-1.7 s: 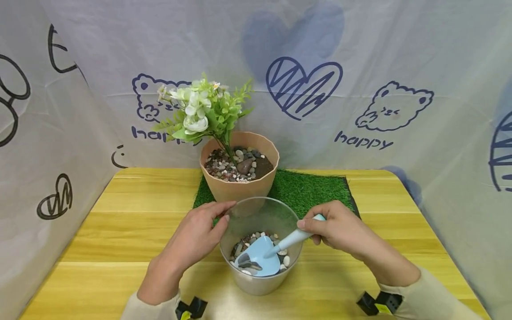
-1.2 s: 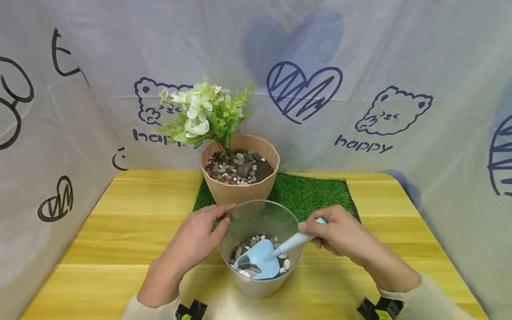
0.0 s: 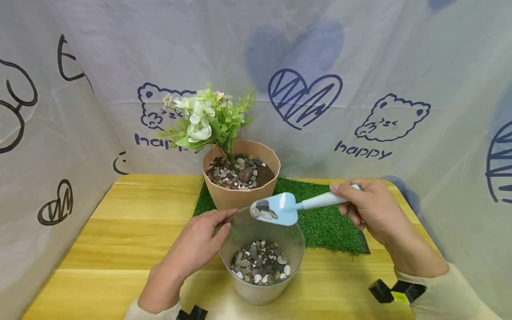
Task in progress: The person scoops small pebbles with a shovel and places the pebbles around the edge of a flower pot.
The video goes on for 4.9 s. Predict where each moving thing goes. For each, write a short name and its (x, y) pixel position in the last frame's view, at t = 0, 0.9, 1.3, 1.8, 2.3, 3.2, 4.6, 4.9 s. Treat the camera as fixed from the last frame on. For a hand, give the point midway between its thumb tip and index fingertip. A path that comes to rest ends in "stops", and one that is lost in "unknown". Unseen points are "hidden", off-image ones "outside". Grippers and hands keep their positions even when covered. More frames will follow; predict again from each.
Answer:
light blue garden shovel: (297, 206) (293, 149) (292, 149) (295, 167) (280, 229) (261, 234) (272, 249) (276, 251)
right hand: (325, 192) (305, 142) (305, 143) (320, 160) (290, 219) (268, 233) (281, 239) (278, 239)

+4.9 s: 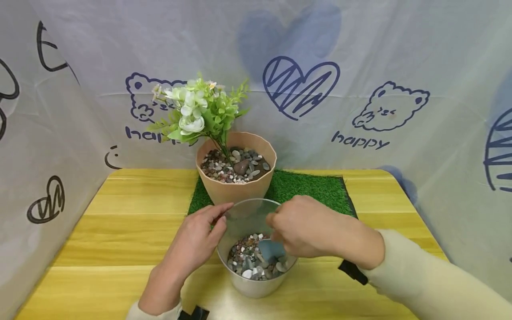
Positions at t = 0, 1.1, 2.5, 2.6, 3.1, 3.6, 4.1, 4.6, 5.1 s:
light blue garden shovel: (273, 246) (263, 231) (265, 247) (265, 247) (263, 239) (261, 242) (259, 249) (265, 251) (265, 257)
right hand: (275, 233) (271, 221) (273, 229) (273, 230) (269, 229) (267, 227) (266, 231) (274, 231) (275, 233)

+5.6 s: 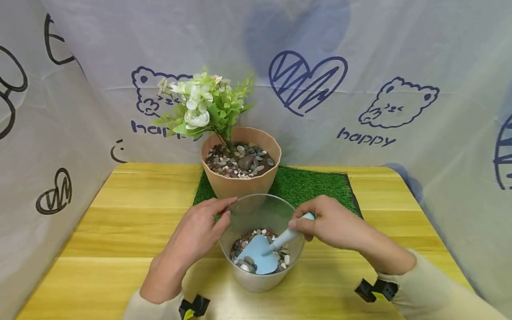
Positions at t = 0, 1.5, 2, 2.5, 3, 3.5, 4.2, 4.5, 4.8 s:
light blue garden shovel: (271, 248) (298, 193) (301, 149) (299, 144) (297, 139) (294, 142) (276, 221) (264, 225) (255, 230)
right hand: (287, 225) (326, 176) (323, 138) (313, 136) (311, 134) (312, 136) (288, 210) (272, 221) (266, 225)

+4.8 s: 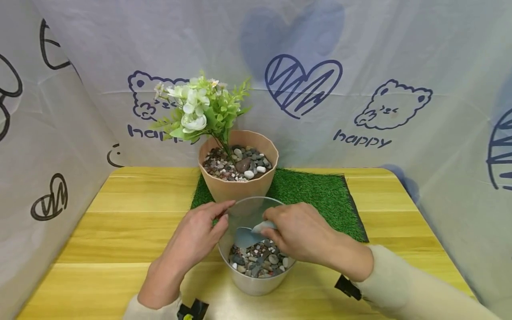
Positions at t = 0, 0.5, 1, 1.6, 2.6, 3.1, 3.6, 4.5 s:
light blue garden shovel: (254, 233) (262, 233) (260, 244) (274, 240) (272, 249) (272, 254) (269, 254) (269, 245)
right hand: (264, 227) (268, 224) (268, 226) (282, 228) (277, 230) (277, 233) (278, 228) (290, 219)

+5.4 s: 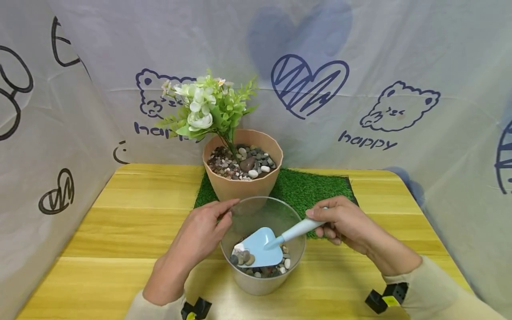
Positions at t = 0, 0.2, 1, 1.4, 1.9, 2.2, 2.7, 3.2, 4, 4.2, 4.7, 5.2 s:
light blue garden shovel: (278, 242) (280, 239) (301, 151) (297, 146) (299, 179) (278, 219) (270, 229) (268, 237) (268, 242) (270, 242) (266, 247) (269, 252)
right hand: (302, 216) (304, 215) (322, 142) (311, 143) (323, 170) (292, 209) (278, 223) (275, 224) (276, 227) (277, 227) (273, 232) (278, 235)

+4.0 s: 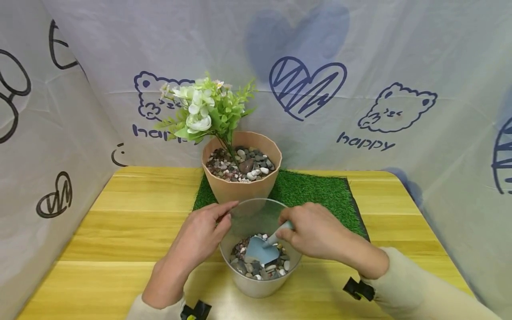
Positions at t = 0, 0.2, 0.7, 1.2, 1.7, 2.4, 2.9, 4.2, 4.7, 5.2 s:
light blue garden shovel: (267, 244) (270, 244) (265, 249) (268, 254) (270, 253) (275, 245) (283, 240) (292, 152) (293, 149) (297, 164)
right hand: (276, 229) (277, 228) (273, 234) (277, 237) (284, 231) (298, 221) (307, 216) (308, 139) (307, 138) (321, 155)

